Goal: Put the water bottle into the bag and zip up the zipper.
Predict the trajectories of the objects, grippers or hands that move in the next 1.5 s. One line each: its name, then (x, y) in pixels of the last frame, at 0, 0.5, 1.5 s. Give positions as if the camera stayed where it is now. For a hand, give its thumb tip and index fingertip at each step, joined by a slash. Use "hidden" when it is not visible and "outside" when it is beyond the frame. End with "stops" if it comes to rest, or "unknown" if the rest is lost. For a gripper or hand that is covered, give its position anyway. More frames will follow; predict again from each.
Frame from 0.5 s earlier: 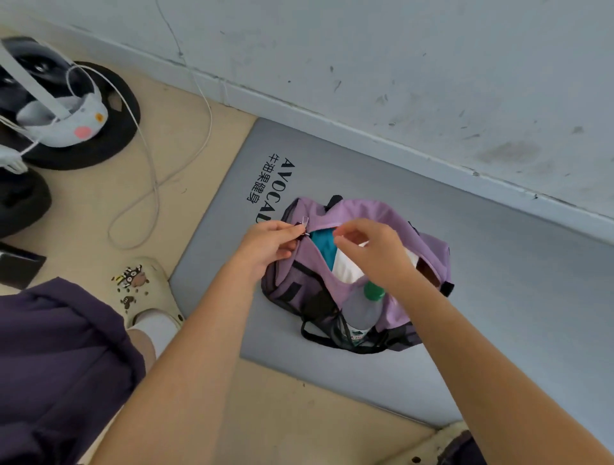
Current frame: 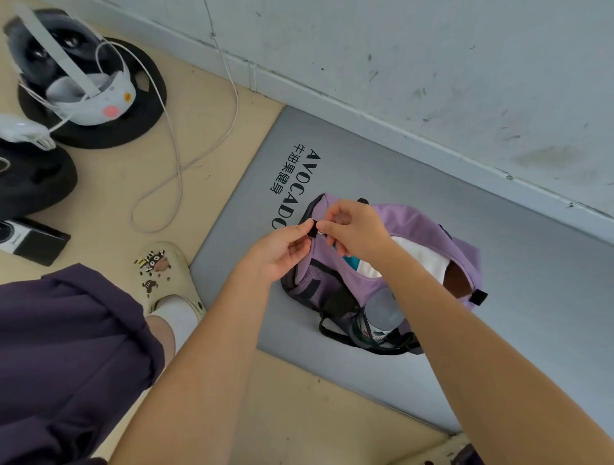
purple duffel bag with black straps: (381, 271) (386, 272) (394, 278)
left hand: (312, 225)/(313, 227) (305, 216)/(302, 222) (424, 270)/(420, 271)
right hand: (318, 225)/(326, 227) (383, 247)/(381, 247) (449, 274)/(449, 281)

